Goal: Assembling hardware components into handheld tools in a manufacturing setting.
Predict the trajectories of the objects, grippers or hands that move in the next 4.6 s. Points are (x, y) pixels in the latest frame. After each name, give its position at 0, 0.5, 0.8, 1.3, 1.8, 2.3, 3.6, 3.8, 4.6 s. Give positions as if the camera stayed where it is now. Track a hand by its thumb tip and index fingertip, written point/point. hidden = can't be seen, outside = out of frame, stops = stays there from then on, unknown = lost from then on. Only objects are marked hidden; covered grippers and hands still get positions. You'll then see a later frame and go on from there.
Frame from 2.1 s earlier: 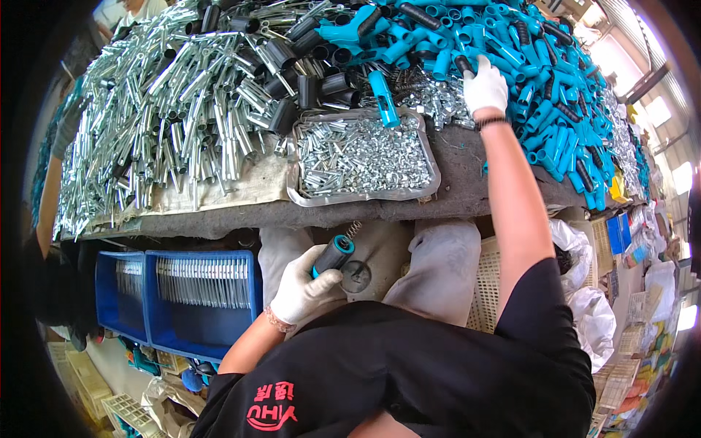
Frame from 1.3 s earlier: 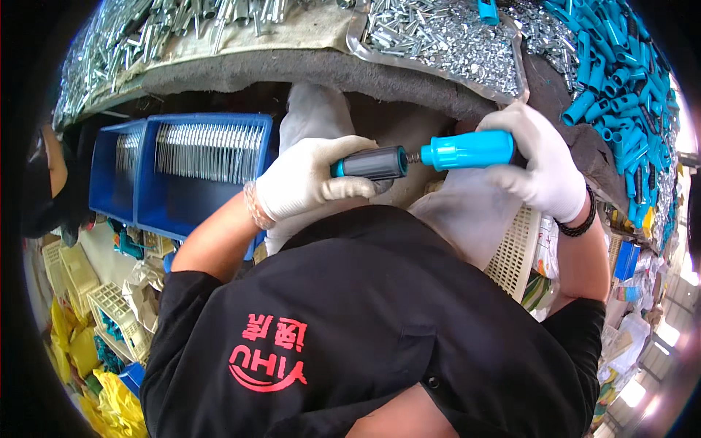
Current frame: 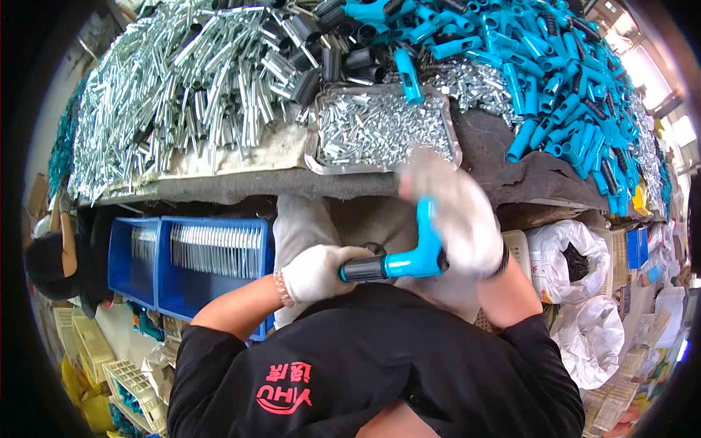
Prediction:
black and teal tool barrel with steel tube: (363, 268) (362, 267) (349, 260) (332, 262) (281, 239) (309, 237) (311, 249) (309, 250) (294, 253)
teal pistol-grip handle: (427, 246) (426, 248) (415, 242) (398, 241) (211, 234) (229, 225) (224, 238) (232, 239) (197, 244)
small threaded metal nozzle: hidden hidden hidden hidden hidden (386, 234) (388, 242) (378, 245) (361, 250)
left hand: (358, 281)/(364, 251) (354, 277)/(366, 255) (357, 274)/(370, 252) (341, 268)/(346, 247) (261, 228)/(297, 215) (299, 227)/(326, 220) (308, 240)/(329, 231) (302, 237)/(326, 231) (332, 254)/(340, 244)
right hand: (440, 245)/(412, 218) (460, 213)/(430, 195) (465, 221)/(437, 198) (439, 162)/(435, 159) (499, 82)/(505, 70) (376, 245)/(384, 225) (381, 249)/(382, 244) (376, 255)/(377, 237) (362, 263)/(365, 256)

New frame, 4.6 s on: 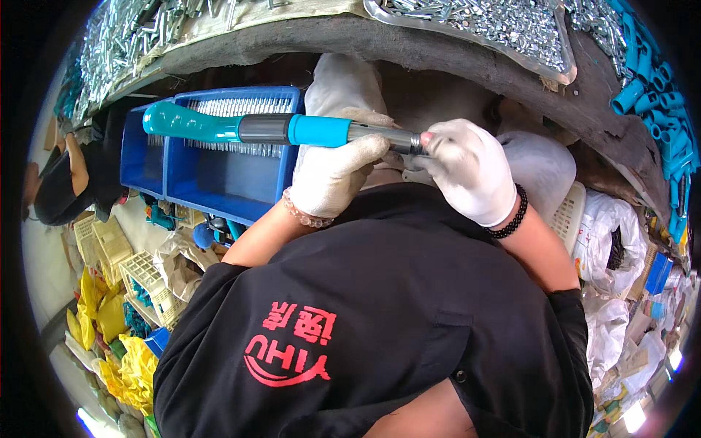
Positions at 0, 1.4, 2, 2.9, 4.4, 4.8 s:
black and teal tool barrel with steel tube: (323, 131) (331, 131) (306, 66) (396, 38) (413, 166) (381, 164)
teal pistol-grip handle: (184, 122) (185, 114) outside hidden (534, 183) (462, 218)
small threaded metal nozzle: (423, 143) (437, 155) hidden hidden hidden (290, 156)
left hand: (378, 140)/(392, 128) (387, 147)/(395, 130) (377, 83)/(385, 101) (452, 119)/(467, 110) (406, 167)/(400, 143) (224, 132)/(239, 115)
right hand: (420, 161)/(428, 152) (428, 165)/(439, 135) (369, 181)/(377, 177) (402, 179)/(379, 122) (465, 201)/(459, 177) (395, 177)/(396, 159)

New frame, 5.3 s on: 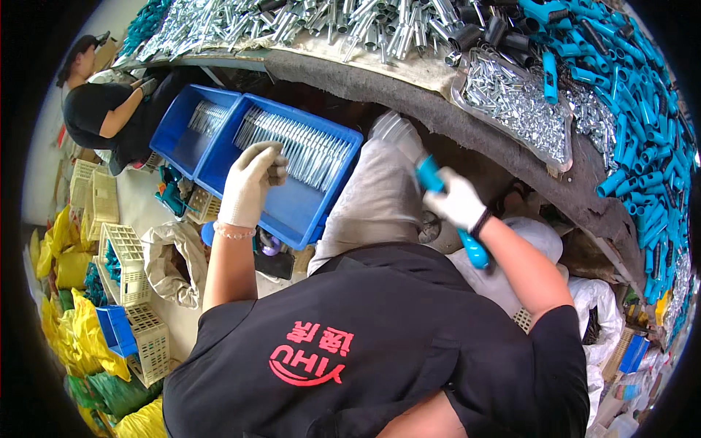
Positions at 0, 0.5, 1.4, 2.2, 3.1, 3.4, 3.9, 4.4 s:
black and teal tool barrel with steel tube: (428, 174) (415, 206) (443, 181) (407, 165) (365, 204) (385, 158) (369, 167) (364, 201)
teal pistol-grip handle: (472, 246) (471, 264) (373, 135) (329, 109) (258, 210) (324, 91) (305, 115) (244, 208)
left hand: (270, 151)/(282, 147) (354, 187)/(361, 172) (477, 216)/(469, 208) (436, 211)/(427, 203) (402, 227)/(392, 224) (409, 209)/(402, 200) (402, 213)/(393, 205) (398, 221)/(390, 224)
right hand: (427, 209)/(429, 196) (418, 222)/(421, 201) (500, 234)/(503, 231) (445, 219)/(452, 221) (428, 208)/(438, 208) (404, 230)/(409, 237) (409, 227)/(414, 229) (434, 209)/(445, 211)

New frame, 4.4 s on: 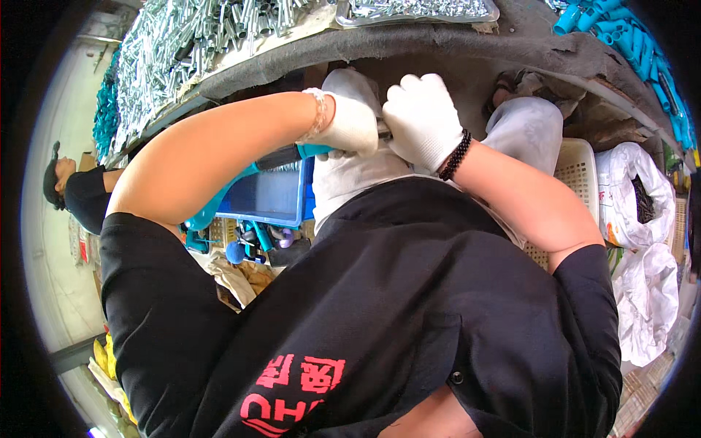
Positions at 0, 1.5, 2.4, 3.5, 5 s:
black and teal tool barrel with steel tube: (313, 149) (444, 126) hidden hidden hidden
teal pistol-grip handle: (214, 201) (482, 117) hidden hidden (506, 284)
left hand: (352, 150)/(351, 157) (364, 82)/(385, 81) (448, 147)/(447, 144) (453, 147)/(451, 147) (378, 123)/(378, 93)
right hand: (386, 124)/(399, 121) (473, 124)/(475, 117) (450, 139)/(457, 138) (459, 149)/(466, 152) (522, 276)/(525, 278)

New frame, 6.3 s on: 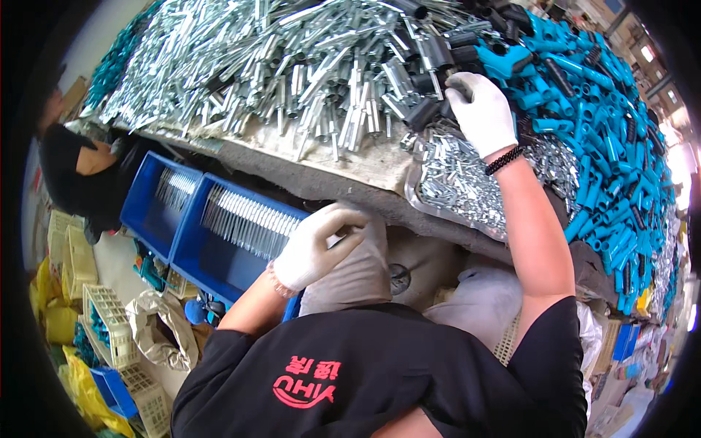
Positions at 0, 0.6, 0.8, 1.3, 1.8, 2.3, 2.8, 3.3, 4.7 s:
slotted steel tube: hidden (402, 88) (510, 125) (504, 209) (482, 222) (516, 222) (401, 272) (363, 256) (324, 259)
short wide steel sleeve: hidden hidden hidden (356, 77) (364, 112) (372, 147) stops
left hand: (357, 237)/(362, 223) (327, 140)/(323, 131) (362, 122)/(376, 113) (372, 90)/(369, 75) (364, 65)/(362, 68) (380, 72)/(383, 74) (409, 289)/(416, 263) (353, 269)/(346, 267) (319, 267)/(319, 260)
right hand: (448, 92)/(447, 84) (410, 87)/(413, 78) (531, 100)/(516, 91) (497, 226)/(495, 197) (483, 240)/(478, 216) (504, 244)/(498, 228) (420, 261)/(412, 243) (428, 127)/(428, 118) (405, 146)/(406, 126)

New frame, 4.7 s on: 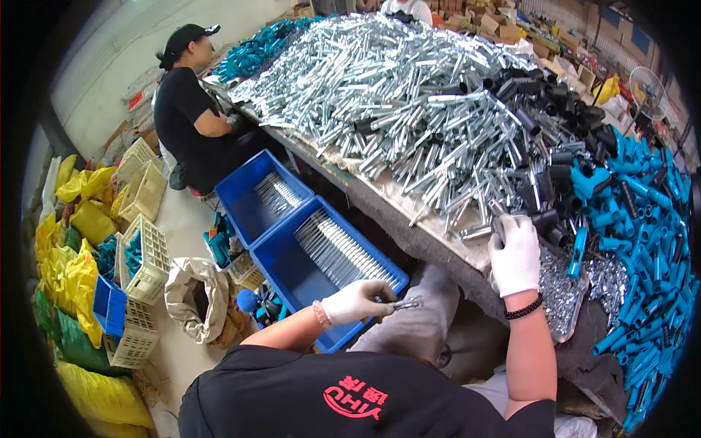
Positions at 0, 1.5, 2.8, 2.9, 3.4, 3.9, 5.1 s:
slotted steel tube: (401, 306) (318, 254) (435, 301) (456, 317) (461, 337) (459, 351) (471, 352)
long thin steel firing pin: hidden hidden (437, 323) (454, 339) (501, 365) (493, 357) (490, 353)
left hand: (396, 310)/(395, 306) (325, 261)/(326, 257) (418, 324)/(421, 318) (435, 340)/(440, 334) (442, 345)/(457, 331) (441, 357)/(451, 343) (453, 354)/(457, 345)
right hand: (498, 237)/(503, 222) (482, 354)/(487, 349) (437, 331)/(448, 306) (453, 347)/(464, 328) (506, 370)/(509, 365) (487, 359)/(494, 356) (556, 354)/(559, 349)

